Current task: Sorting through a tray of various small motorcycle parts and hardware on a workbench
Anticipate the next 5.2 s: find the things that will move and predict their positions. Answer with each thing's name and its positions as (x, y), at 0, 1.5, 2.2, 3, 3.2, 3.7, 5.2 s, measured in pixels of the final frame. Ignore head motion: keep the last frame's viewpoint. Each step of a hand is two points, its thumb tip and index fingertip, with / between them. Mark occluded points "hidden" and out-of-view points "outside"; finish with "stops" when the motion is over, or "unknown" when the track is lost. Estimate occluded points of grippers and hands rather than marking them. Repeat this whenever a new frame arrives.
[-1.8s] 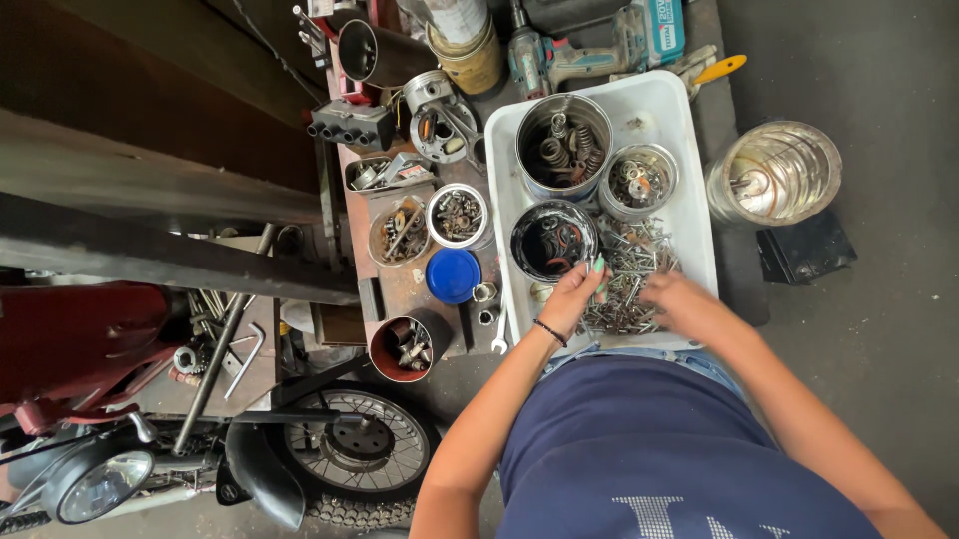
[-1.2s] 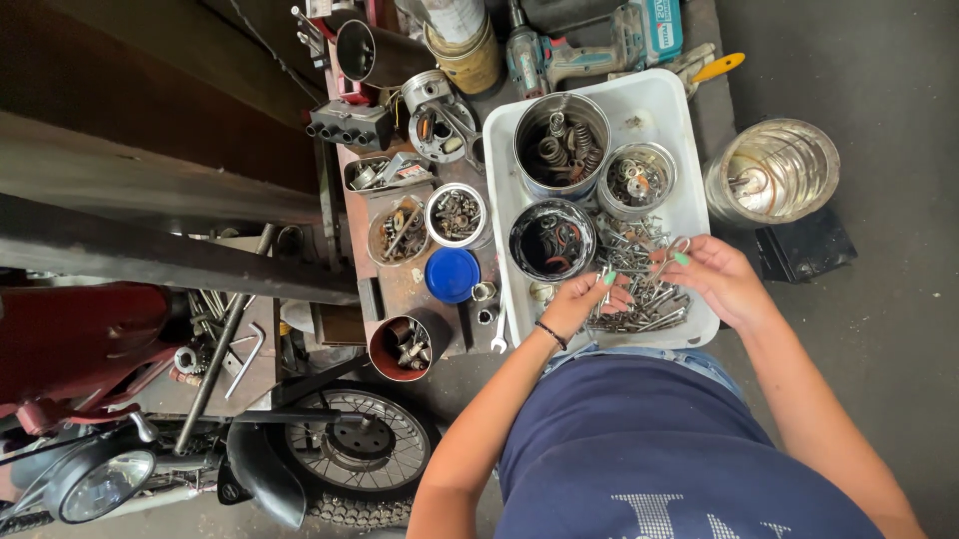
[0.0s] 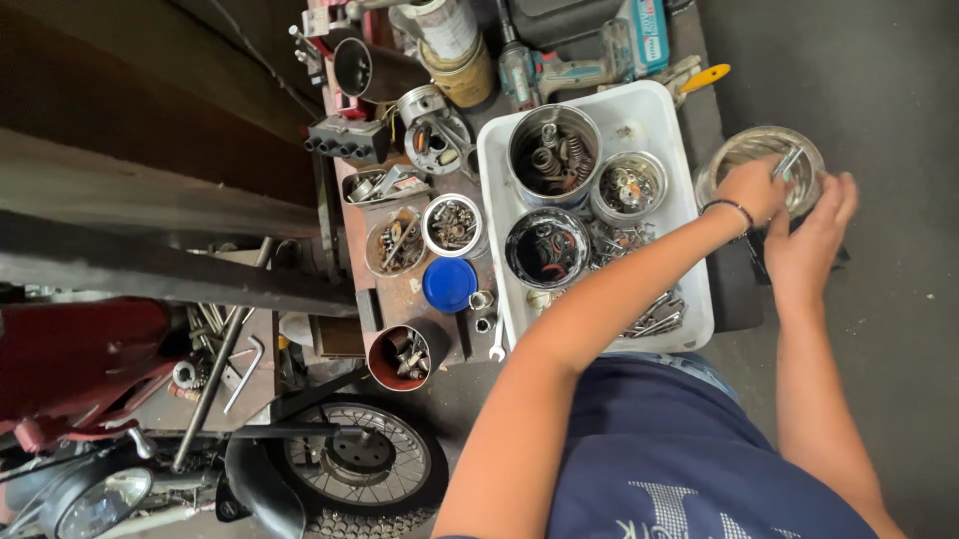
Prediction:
flat metal mounting plate: hidden (638, 264) (640, 255) (634, 254) (636, 253) (671, 231) hidden
left hand: (788, 178)/(787, 171) (614, 269)/(625, 256) (631, 280)/(624, 241) (622, 277)/(598, 225) (629, 282)/(608, 229) (618, 272)/(591, 221) (594, 310)/(592, 305)
right hand: (786, 210)/(823, 175) (654, 273)/(657, 259) (659, 267)/(666, 242) (632, 269)/(646, 222) (639, 258)/(656, 214) (693, 229)/(692, 235) (622, 281)/(616, 266)

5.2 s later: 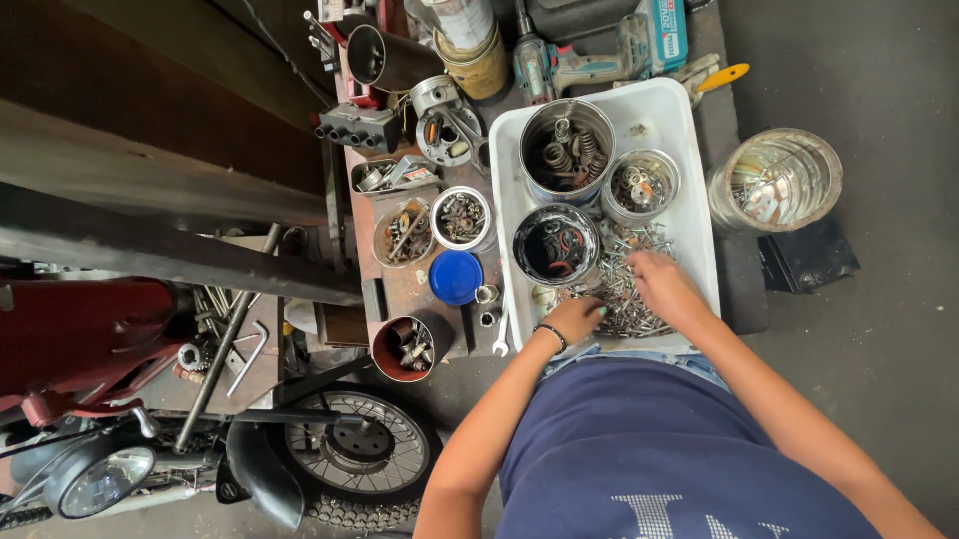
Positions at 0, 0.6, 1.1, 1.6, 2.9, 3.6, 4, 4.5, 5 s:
bunch of long bolts: hidden hidden hidden hidden (569, 310) (569, 310) (567, 307) (576, 317) (590, 312)
left hand: (606, 309)/(603, 303) (622, 309)/(615, 308) (629, 311)/(611, 315) (623, 298)/(617, 316) (569, 285)/(598, 297) (571, 292)/(587, 301) (566, 288)/(589, 287) (587, 293)/(599, 292) (601, 296)/(615, 294)
right hand: (636, 281)/(630, 265) (626, 275)/(622, 262) (635, 267)/(641, 262) (641, 262)/(653, 233) (560, 227)/(552, 204) (609, 293)/(596, 273) (610, 287)/(598, 277) (626, 269)/(624, 260) (615, 274)/(614, 263)

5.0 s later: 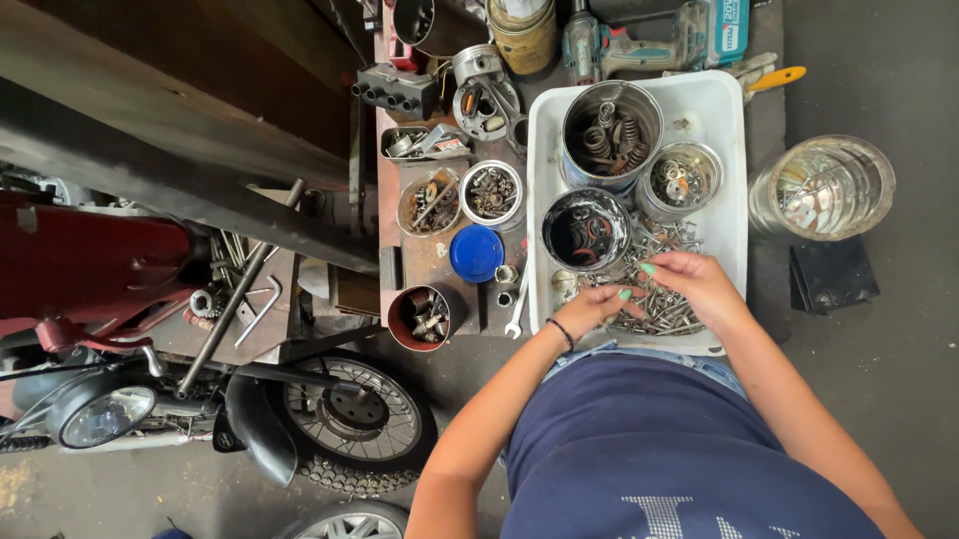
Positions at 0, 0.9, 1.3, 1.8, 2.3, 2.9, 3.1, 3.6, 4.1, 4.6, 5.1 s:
bunch of long bolts: (616, 307) (417, 230) hidden hidden hidden hidden hidden hidden hidden hidden hidden
long thin bolt: hidden (643, 239) (638, 267) (592, 312) (597, 311) (602, 310) (611, 304) (617, 303) (629, 305) (625, 308) (615, 311)
left hand: (630, 292)/(643, 292) (432, 233)/(420, 236) (444, 222)/(453, 230) (598, 286)/(616, 298) (610, 287)/(619, 294) (616, 284)/(632, 289) (622, 278)/(638, 278) (622, 275)/(639, 273) (630, 278)/(646, 278) (619, 279)/(638, 285) (623, 289)/(632, 277)
right hand: (648, 271)/(647, 260) (657, 253)/(648, 248) (644, 276)/(637, 266) (632, 269)/(628, 259) (660, 265)/(655, 257) (657, 261)/(651, 255) (656, 262)/(654, 251) (663, 279)/(662, 263) (671, 275)/(666, 264) (673, 263)/(664, 250) (674, 252)/(671, 242)

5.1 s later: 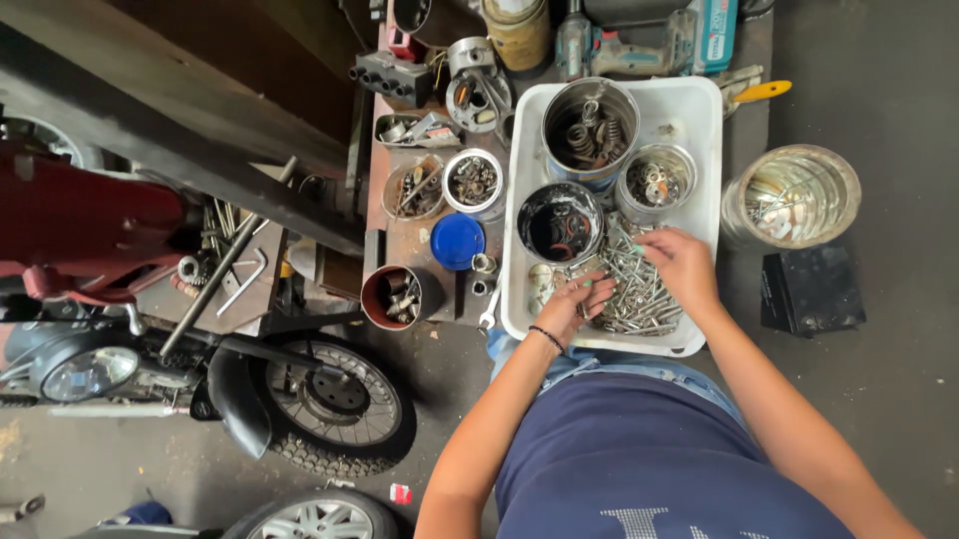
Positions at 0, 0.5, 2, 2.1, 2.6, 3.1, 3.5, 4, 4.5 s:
thin metal strip: (632, 244) (686, 223) hidden hidden hidden hidden hidden hidden hidden
left hand: (592, 283)/(602, 274) (599, 268)/(617, 270) (589, 282)/(602, 280) (584, 279)/(597, 277) (579, 289)/(574, 284) (611, 292)/(618, 274) (609, 281)/(615, 274) (607, 275)/(611, 277) (617, 274)/(615, 270)
right hand: (641, 248)/(638, 238) (710, 226)/(711, 211) (636, 280)/(633, 263) (633, 284)/(627, 259) (626, 270)/(627, 261) (633, 268)/(626, 253) (721, 228)/(711, 217) (710, 231)/(707, 219) (648, 274)/(644, 261)

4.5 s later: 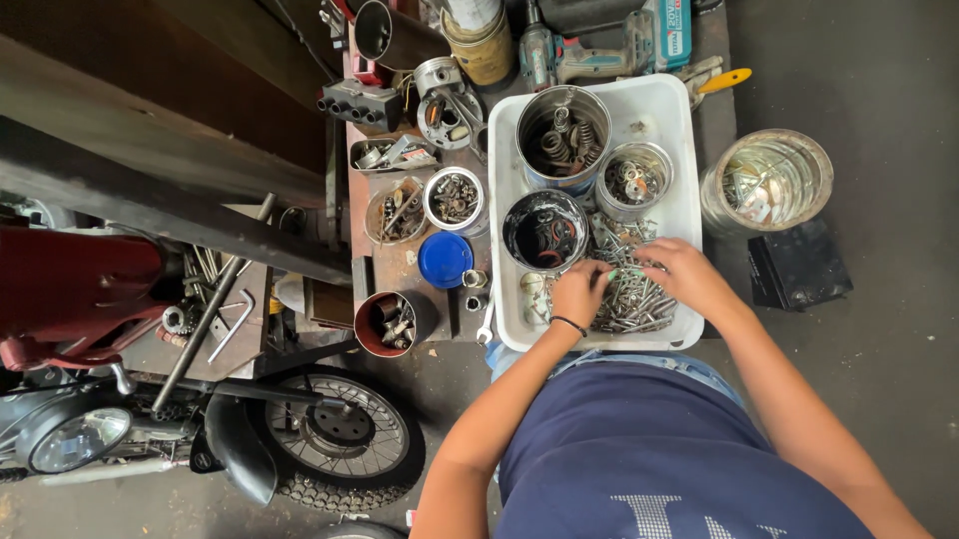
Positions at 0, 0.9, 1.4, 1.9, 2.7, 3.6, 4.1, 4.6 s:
left hand: (611, 274)/(608, 271) (603, 273)/(603, 275) (603, 273)/(603, 276) (598, 274)/(603, 267) (544, 301)/(538, 290) (590, 276)/(597, 274) (594, 263)/(601, 253) (620, 257)/(612, 238)
right hand: (642, 271)/(635, 258) (700, 223)/(688, 215) (701, 228)/(694, 214) (676, 225)/(668, 214) (622, 265)/(599, 259) (784, 186)/(801, 169) (678, 235)/(671, 214) (667, 232)/(661, 222)

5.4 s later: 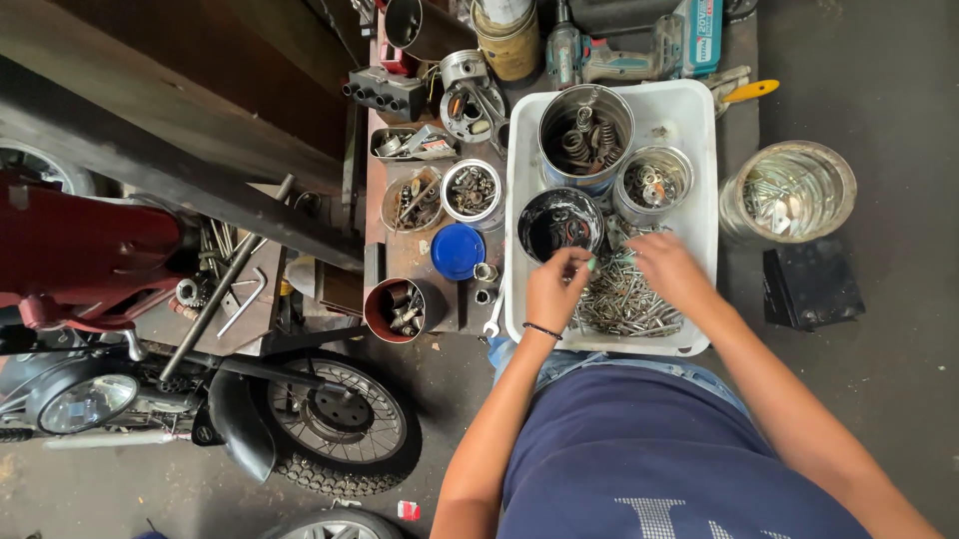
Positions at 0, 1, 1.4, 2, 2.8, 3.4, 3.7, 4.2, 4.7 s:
white can with brush: (505, 10) (505, 10) (505, 10) (505, 10) (505, 10) (505, 10) (505, 10) outside outside
left hand: (588, 266)/(589, 256) (597, 292)/(600, 286) (592, 294)/(595, 288) (591, 294)/(593, 287) (596, 300)/(593, 292) (594, 249)/(597, 243) (542, 100)/(529, 78) outside outside
right hand: (638, 260)/(625, 248) (792, 214)/(785, 208) (673, 236)/(666, 232) (643, 250)/(631, 239) (621, 272)/(618, 265) (798, 197)/(792, 176) (774, 206)/(769, 185) (710, 230)/(700, 214) (701, 224)/(691, 210)

